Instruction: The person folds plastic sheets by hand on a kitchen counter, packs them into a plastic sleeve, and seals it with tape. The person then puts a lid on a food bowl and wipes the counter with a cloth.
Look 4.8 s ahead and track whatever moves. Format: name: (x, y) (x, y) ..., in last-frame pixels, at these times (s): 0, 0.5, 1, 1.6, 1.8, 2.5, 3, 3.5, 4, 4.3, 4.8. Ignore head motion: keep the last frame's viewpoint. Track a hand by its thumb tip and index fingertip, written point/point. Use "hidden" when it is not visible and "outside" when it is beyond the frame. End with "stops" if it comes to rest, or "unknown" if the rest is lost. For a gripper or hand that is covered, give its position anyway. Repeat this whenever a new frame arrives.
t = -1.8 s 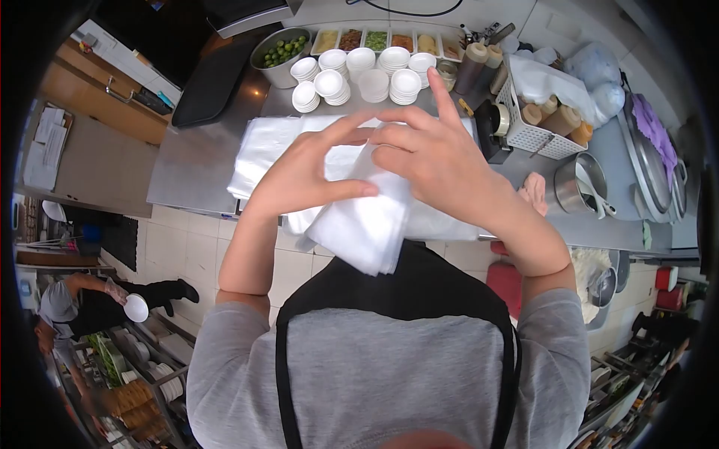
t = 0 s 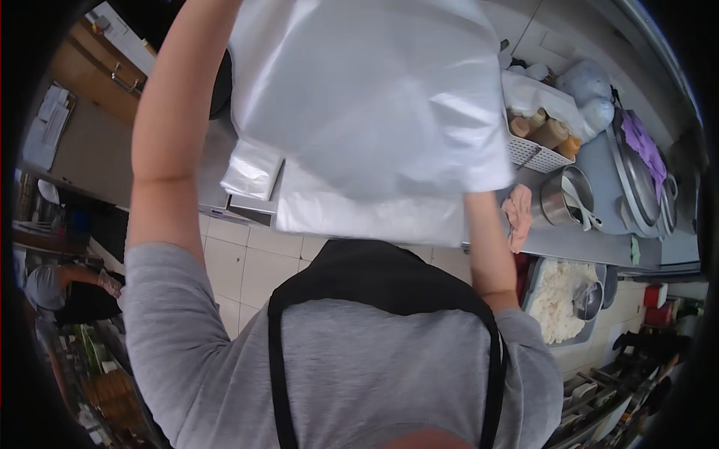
bunch of glossy white plastic sheets: hidden hidden (373, 133) (375, 180) stops
thin clear plastic wrapper: hidden hidden hidden hidden hidden hidden hidden hidden (474, 130) (515, 98) (386, 152)

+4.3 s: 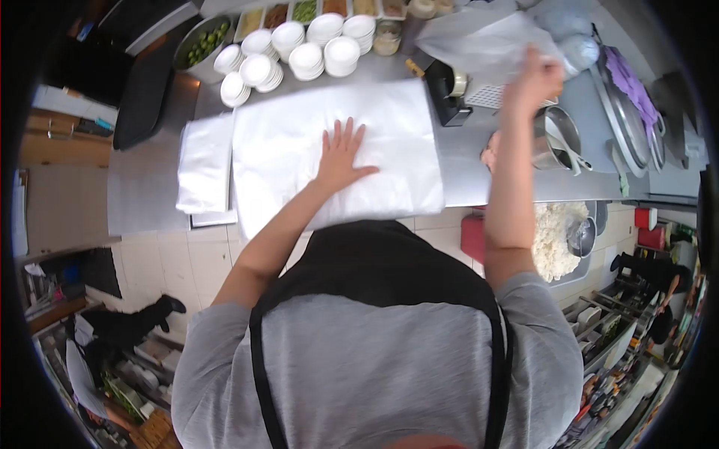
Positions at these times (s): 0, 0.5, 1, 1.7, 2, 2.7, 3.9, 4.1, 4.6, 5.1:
bunch of glossy white plastic sheets: (337, 152) (337, 152) (337, 152) (337, 152) (337, 152) (331, 157) (336, 152) (336, 152) (351, 149) (383, 150)
thin clear plastic wrapper: (489, 45) (335, 137) (350, 101) (497, 2) hidden hidden hidden hidden hidden hidden
left hand: (372, 160)/(362, 124) (343, 123)/(348, 112) (328, 98)/(349, 87) (304, 97)/(327, 95) (251, 149)/(264, 146) (245, 200)/(222, 201) (249, 179)/(257, 178) (247, 190)/(255, 188) (317, 165)/(315, 132) (369, 149)/(365, 127)
right hand: (530, 42)/(536, 57) (338, 165)/(334, 151) (331, 133)/(328, 107) (501, 6)/outside (518, 8)/(524, 10) (376, 82)/(372, 71) (313, 149)/(322, 127) (312, 146)/(320, 124) (375, 110)/(361, 107) (440, 137)/(424, 139)

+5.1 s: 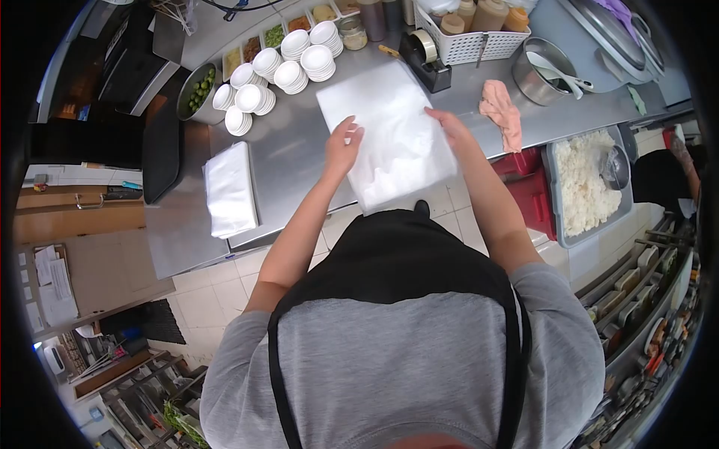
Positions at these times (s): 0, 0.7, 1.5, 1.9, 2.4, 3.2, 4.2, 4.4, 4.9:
bunch of glossy white plastic sheets: (389, 135) (385, 130) (384, 133) (374, 148) (382, 159) (382, 158) (376, 127) stops
left hand: (362, 131)/(353, 114) (374, 142)/(368, 121) (365, 190)/(377, 166) (350, 195)/(366, 178) (352, 185)/(360, 169) (349, 183)/(356, 168) (319, 140)/(324, 151) (335, 142)/(328, 143) (335, 124)/(320, 111)
right hand: (427, 101)/(415, 109) (377, 135)/(380, 110) (411, 199)/(398, 167) (426, 182)/(411, 175) (455, 179)/(429, 147) (433, 163)/(406, 160) (420, 130)/(432, 127) (421, 131)/(432, 127) (409, 116)/(411, 94)

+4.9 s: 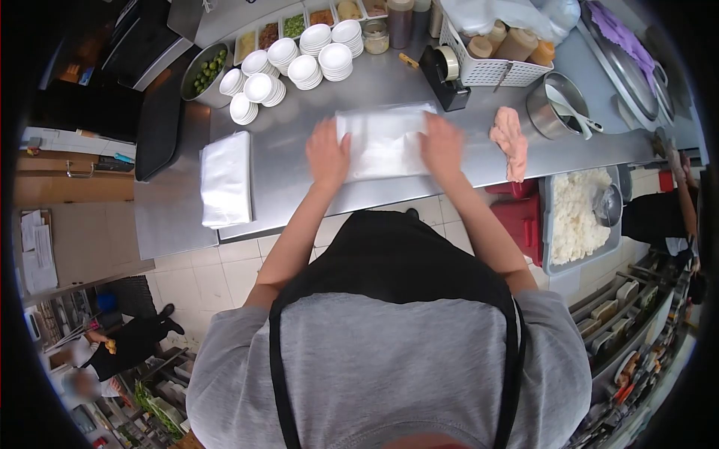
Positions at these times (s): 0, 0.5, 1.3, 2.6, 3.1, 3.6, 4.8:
bunch of glossy white plastic sheets: (385, 141) (387, 142) (383, 142) (223, 180) stops
pink wiping cloth: (509, 141) (509, 141) (509, 141) (406, 128) (250, 207) (403, 158) (519, 143)
left hand: (348, 132)/(334, 116) (378, 138)/(362, 119) (351, 148)/(343, 144) (223, 204)/(221, 200) (206, 244)/(204, 242) (214, 204)/(218, 197) (281, 156)/(287, 155)
right hand: (423, 134)/(429, 113) (385, 139)/(392, 116) (413, 134)/(423, 112) (392, 137)/(401, 113) (255, 225)/(245, 209) (393, 163)/(392, 142) (529, 14)/(536, 12)

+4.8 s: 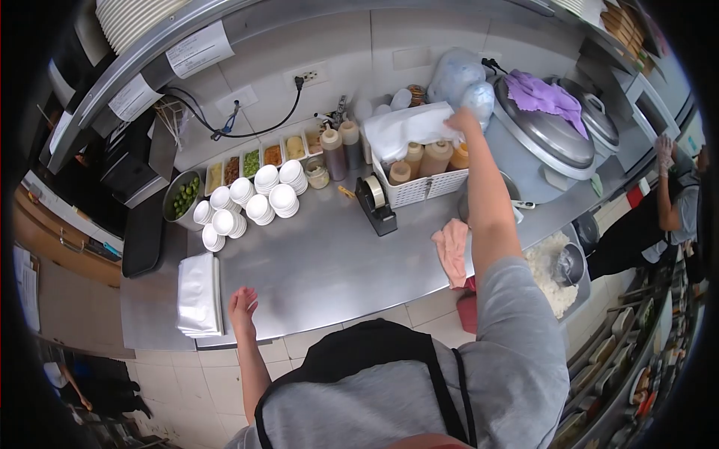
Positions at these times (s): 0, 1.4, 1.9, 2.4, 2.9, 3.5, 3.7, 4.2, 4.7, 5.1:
matte white plastic sheet: (413, 126) (296, 278) (299, 273) (302, 279) (308, 279) (305, 287) stops
matte white plastic sheet: hidden (404, 137) (404, 137) (404, 137) (404, 137) (417, 129) (413, 121) (280, 213) (251, 269) (245, 269)
left hand: (240, 287)/(246, 285) (261, 281)/(266, 278) (266, 278)/(272, 274) (219, 286)/(223, 282) (233, 296)/(229, 290) (212, 292)/(208, 285) (229, 278)/(224, 268) (248, 251)/(242, 228) (227, 244)/(245, 237) (235, 249)/(251, 245)
right hand: (446, 120)/(454, 113) (276, 286)/(278, 271) (279, 274)/(284, 267) (359, 235)/(358, 236) (377, 238)/(380, 231) (456, 113)/(467, 113) (438, 75)/(435, 76) (299, 134)/(305, 151) (255, 286)/(253, 262) (254, 290)/(249, 266)

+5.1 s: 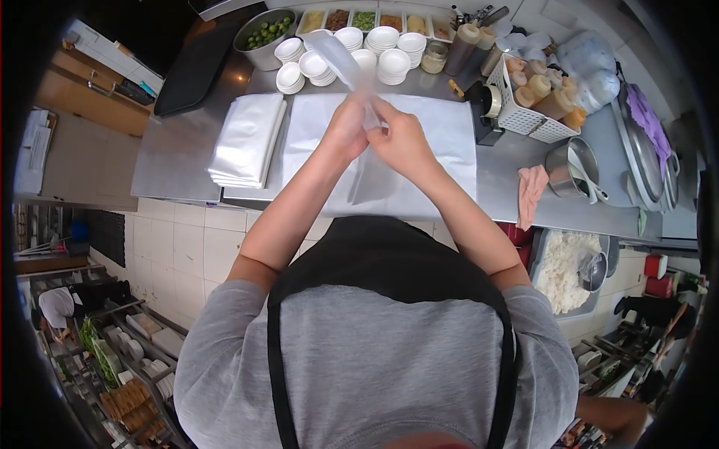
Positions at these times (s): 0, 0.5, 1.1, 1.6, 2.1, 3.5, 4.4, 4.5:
matte white plastic sheet: (359, 107) (370, 124) (380, 158) stops
left hand: (368, 76)/(381, 82) (338, 93)/(346, 93) (294, 140)/(295, 135) (291, 137)/(286, 129) (356, 159)/(349, 137) (439, 165)/(449, 166) (364, 167)/(366, 168) (350, 182)/(351, 182)
right hand: (372, 131)/(371, 103) (415, 88)/(413, 76) (467, 148)/(467, 144) (466, 142)/(472, 136) (376, 164)/(383, 154) (480, 150)/(471, 145) (549, 48)/(549, 44) (541, 58)/(542, 55)

